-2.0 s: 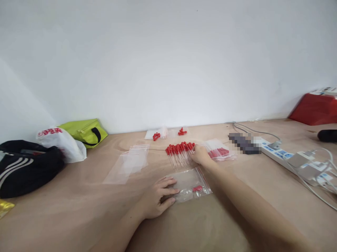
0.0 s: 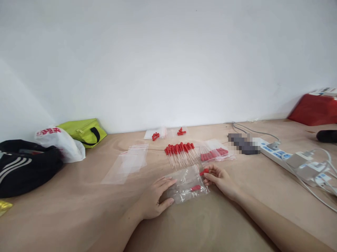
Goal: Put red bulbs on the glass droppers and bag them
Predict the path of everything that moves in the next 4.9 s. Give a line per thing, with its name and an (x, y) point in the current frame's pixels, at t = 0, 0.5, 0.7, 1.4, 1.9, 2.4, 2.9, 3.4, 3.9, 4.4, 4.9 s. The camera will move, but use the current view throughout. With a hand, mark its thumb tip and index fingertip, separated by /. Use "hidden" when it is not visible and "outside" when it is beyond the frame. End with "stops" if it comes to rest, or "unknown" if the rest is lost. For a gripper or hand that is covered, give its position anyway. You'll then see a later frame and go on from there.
glass dropper with red bulb: (197, 176) (188, 185) stops
glass dropper with red bulb: hidden hidden (195, 152) (195, 150) (208, 166) (210, 166) (213, 165) (211, 167) (190, 183) (188, 184) (188, 184)
left hand: (171, 201)/(177, 181) (172, 200)/(179, 185) (171, 200)/(179, 190) (172, 200)/(179, 192) (172, 199)/(179, 190) (172, 200)/(179, 186) (172, 199)/(179, 191) (172, 200)/(179, 191) (172, 200)/(179, 186) (172, 200)/(180, 189) (172, 201)/(179, 189)
right hand: (204, 173)/(206, 172) (199, 182)/(197, 189) (202, 172)/(199, 175) (195, 152)/(194, 143) (207, 163)/(214, 155) (209, 163)/(216, 156) (211, 163)/(216, 155) (210, 162)/(218, 160) (198, 180)/(200, 178) (200, 166)/(201, 169) (192, 151)/(191, 148)

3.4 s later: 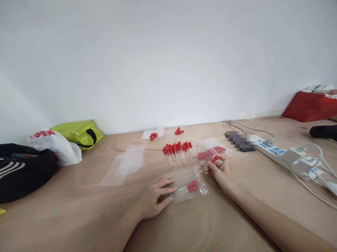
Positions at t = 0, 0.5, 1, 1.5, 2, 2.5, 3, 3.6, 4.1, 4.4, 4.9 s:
glass dropper with red bulb: (209, 165) (188, 182) stops
glass dropper with red bulb: hidden hidden (193, 151) (193, 150) (211, 161) (194, 173) (185, 178) stops
glass dropper with red bulb: hidden hidden hidden hidden hidden hidden hidden (192, 151) (192, 151) (206, 157) (205, 163)
left hand: (171, 199)/(178, 191) (171, 199)/(178, 185) (171, 200)/(178, 188) (171, 200)/(178, 188) (171, 200)/(178, 188) (172, 200)/(178, 185) (171, 200)/(177, 184) (171, 200)/(177, 183) (171, 200)/(177, 185) stops
right hand: (208, 161)/(216, 158) (196, 178)/(198, 177) (198, 164)/(199, 168) (190, 150)/(189, 147) (208, 159)/(216, 148) (198, 170)/(200, 169) (195, 172)/(192, 177) (194, 157)/(192, 156) (189, 153)/(187, 147) (204, 155)/(211, 143) (204, 161)/(212, 155)

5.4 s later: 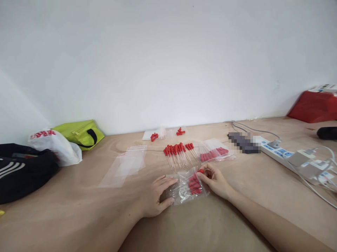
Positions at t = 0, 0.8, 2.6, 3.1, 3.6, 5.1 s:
glass dropper with red bulb: (195, 176) (186, 181) hidden hidden hidden hidden
glass dropper with red bulb: hidden hidden hidden (202, 160) (207, 167) (179, 186)
left hand: (171, 202)/(179, 182) (172, 202)/(181, 187) (175, 206)/(180, 189) (175, 206)/(182, 190) (172, 202)/(181, 190) (172, 201)/(179, 184)
right hand: (197, 174)/(200, 174) (193, 173)/(195, 178) unknown

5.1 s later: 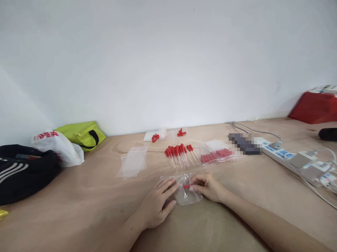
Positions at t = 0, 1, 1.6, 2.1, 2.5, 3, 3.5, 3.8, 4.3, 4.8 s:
glass dropper with red bulb: (194, 155) (200, 150) (202, 169) (184, 186) (185, 189) stops
glass dropper with red bulb: hidden (192, 155) (192, 155) (192, 155) (191, 155) (205, 157) (201, 173) (188, 182) (183, 181) (183, 181)
left hand: (174, 202)/(181, 185) (170, 199)/(176, 186) (171, 199)/(173, 192) (171, 200)/(175, 183) (171, 200)/(172, 194) (172, 200)/(173, 194) (172, 199)/(173, 193) (172, 199)/(175, 185) (173, 200)/(177, 188) (173, 200)/(178, 191)
right hand: (189, 188)/(191, 190) (195, 152)/(200, 140) (205, 167)/(205, 162) (194, 182)/(195, 188) (193, 152)/(194, 148) (204, 151)/(210, 139) (205, 169)/(205, 164) (197, 180)/(196, 178) (199, 163)/(196, 163) (187, 150)/(187, 147)

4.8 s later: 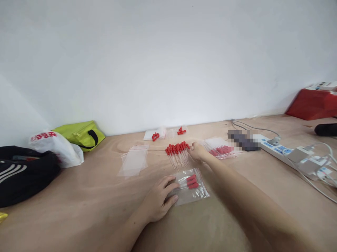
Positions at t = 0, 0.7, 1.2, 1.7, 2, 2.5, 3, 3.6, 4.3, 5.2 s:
glass dropper with red bulb: (191, 153) (209, 165) (204, 170) (188, 182) stops
glass dropper with red bulb: hidden hidden hidden hidden (191, 153) (194, 150) (209, 164) (212, 169) (200, 175) (187, 181)
right hand: (187, 148)/(187, 146) (208, 162)/(214, 155) (208, 168)/(207, 163) (199, 176)/(197, 175) (197, 155)/(196, 155) (191, 150)/(194, 143) (205, 164)/(213, 152) (211, 164)/(217, 158) (208, 170)/(207, 167) (198, 179)/(199, 182)

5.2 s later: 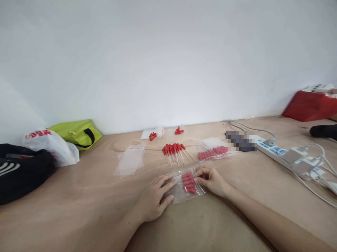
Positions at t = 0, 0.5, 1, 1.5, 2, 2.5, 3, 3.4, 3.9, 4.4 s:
clear zip bag: (184, 186) (183, 189) (171, 189) (154, 179) (142, 156) stops
clear zip bag: hidden (130, 162) (130, 162) (130, 162) (129, 157) (127, 158) (180, 185) stops
glass dropper with red bulb: hidden hidden hidden (187, 152) (187, 152) (187, 152) (189, 148) (206, 165) (202, 165) (191, 179)
left hand: (171, 197)/(178, 183) (165, 199)/(176, 186) (184, 194)/(185, 180) (151, 195)/(165, 182) (131, 159)/(131, 154) (127, 158)/(128, 155) (173, 197)/(180, 186) (173, 197)/(180, 185) (173, 196)/(180, 184) (173, 196)/(180, 180)
right hand: (194, 179)/(195, 182) (196, 175)/(195, 179) (196, 174)/(196, 180) (197, 176)/(197, 181) (197, 177)/(197, 181) (193, 156)/(190, 155) (190, 150)/(189, 142) (204, 162)/(213, 151) (202, 162)/(208, 155) (196, 182)/(200, 178)

